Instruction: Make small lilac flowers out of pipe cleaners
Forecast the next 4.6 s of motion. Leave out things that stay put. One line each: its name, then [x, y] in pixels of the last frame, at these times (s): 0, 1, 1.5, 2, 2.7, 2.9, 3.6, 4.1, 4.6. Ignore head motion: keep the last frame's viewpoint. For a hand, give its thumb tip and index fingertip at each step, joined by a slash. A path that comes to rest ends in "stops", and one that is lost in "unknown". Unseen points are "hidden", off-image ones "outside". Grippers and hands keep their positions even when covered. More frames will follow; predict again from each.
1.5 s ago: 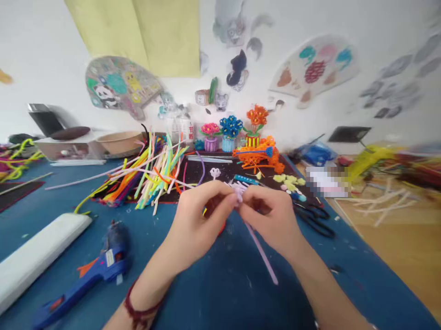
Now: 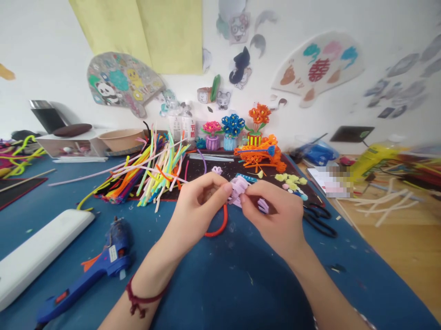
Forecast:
lilac pipe cleaner flower with long stem: [238, 190] [242, 190] [242, 192] [244, 202] [240, 205] [240, 208] [246, 217] [248, 225] [250, 211]
left hand: [235, 187]/[232, 197] [241, 196]/[235, 203] [238, 198]/[235, 206] [250, 199]/[238, 218] [242, 193]/[231, 216] [243, 196]/[229, 218] [256, 216]/[253, 209] [253, 221]/[253, 213] [246, 208]/[241, 190]
right hand: [245, 196]/[244, 205] [245, 200]/[253, 210] [246, 201]/[253, 209] [248, 206]/[256, 216] [240, 209]/[251, 220] [239, 214]/[250, 222] [244, 222]/[259, 228] [246, 232]/[258, 237] [251, 213]/[247, 219]

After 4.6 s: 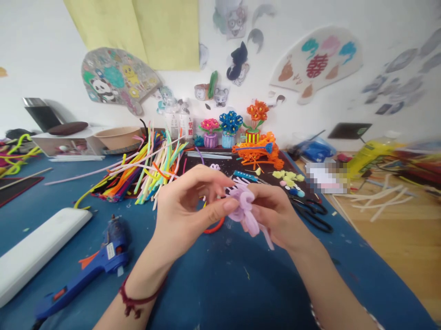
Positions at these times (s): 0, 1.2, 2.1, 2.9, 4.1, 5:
lilac pipe cleaner flower with long stem: [245, 207] [248, 195] [234, 191] [234, 193] [235, 183] [239, 190]
left hand: [240, 205]/[235, 187] [244, 210]/[257, 207] [232, 190]/[232, 183] [231, 190]/[237, 186] [236, 193]/[231, 191] [239, 195]/[239, 201]
right hand: [245, 209]/[242, 216] [242, 197]/[247, 212] [237, 197]/[236, 207] [239, 195]/[239, 204] [237, 184]/[238, 197] [243, 196]/[251, 208]

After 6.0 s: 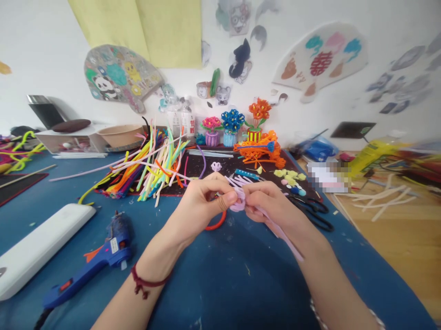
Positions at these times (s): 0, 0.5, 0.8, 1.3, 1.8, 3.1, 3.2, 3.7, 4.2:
lilac pipe cleaner flower with long stem: [239, 198] [240, 197] [241, 193] [240, 184] [235, 185] [241, 190] [241, 192] [241, 206] [237, 209]
left hand: [248, 196]/[244, 205] [247, 193]/[240, 205] [243, 191]/[240, 204] [245, 198]/[240, 176] [243, 196]/[231, 176] [245, 200]/[238, 192] [246, 203]/[240, 193] [245, 212]/[231, 215] [241, 213]/[226, 219]
right hand: [245, 202]/[252, 212] [244, 201]/[252, 209] [243, 199]/[250, 207] [241, 187]/[236, 194] [237, 188]/[230, 174] [237, 196]/[240, 184] [239, 196]/[242, 185] [232, 218]/[244, 209] [230, 217]/[241, 216]

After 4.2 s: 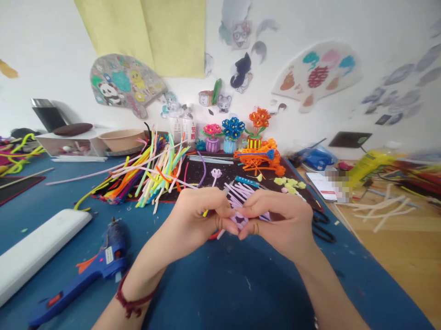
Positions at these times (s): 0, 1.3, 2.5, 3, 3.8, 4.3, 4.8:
lilac pipe cleaner flower with long stem: [239, 219] [241, 188] [240, 192] [238, 198] [240, 195] [241, 194] [248, 200]
left hand: [243, 224]/[227, 230] [238, 195]/[225, 182] [241, 201]/[239, 195] [250, 209]/[233, 210] [240, 202]/[238, 202] [241, 203]/[239, 201] [248, 208]/[241, 194]
right hand: [232, 228]/[243, 227] [243, 194]/[236, 173] [238, 201]/[232, 200] [236, 208]/[231, 209] [240, 204]/[239, 206] [240, 204]/[236, 200] [239, 205]/[236, 198]

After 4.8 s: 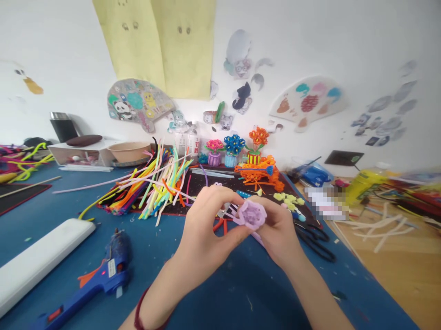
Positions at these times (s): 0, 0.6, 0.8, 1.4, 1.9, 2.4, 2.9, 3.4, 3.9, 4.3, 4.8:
lilac pipe cleaner flower with long stem: [252, 214] [246, 208] [243, 208] [238, 211] [235, 207] [235, 210] [237, 214] [238, 213] [237, 210] [242, 209] [247, 214]
left hand: [251, 222]/[245, 208] [242, 218]/[236, 217] [250, 221]/[241, 203] [249, 217]/[242, 212] [229, 214]/[226, 225] [233, 219]/[226, 234] [224, 223]/[218, 238] [226, 220]/[218, 239] [227, 214]/[219, 236] [230, 211]/[226, 220] [244, 221]/[237, 240]
right hand: [243, 219]/[240, 212] [246, 210]/[249, 223] [244, 213]/[242, 222] [238, 219]/[234, 226] [244, 211]/[239, 215] [245, 212]/[238, 217] [241, 218]/[242, 227] [243, 218]/[246, 230] [240, 218]/[245, 230] [246, 210]/[251, 223] [249, 211]/[255, 227]

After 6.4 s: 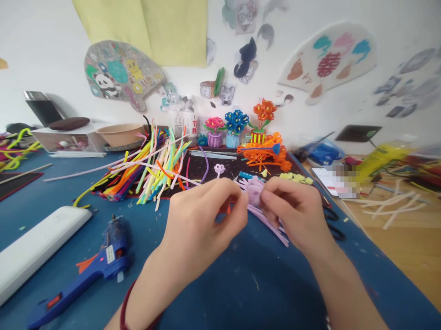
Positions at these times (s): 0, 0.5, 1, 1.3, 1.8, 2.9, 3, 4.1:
lilac pipe cleaner flower with long stem: [254, 192] [254, 197] [250, 200] [252, 194] [251, 201] [254, 211] [253, 209] [244, 199]
left hand: [237, 195]/[235, 208] [246, 201]/[248, 205] [245, 198]/[248, 203] [248, 202]/[248, 208] [251, 199]/[244, 213] [249, 217]/[234, 235] [246, 216]/[232, 235] [228, 201]/[227, 220]
right hand: [256, 193]/[262, 209] [254, 195]/[262, 214] [254, 202]/[260, 218] [253, 192]/[258, 212] [252, 208]/[268, 221] [257, 217]/[272, 228] [255, 216]/[271, 227] [248, 212]/[259, 223]

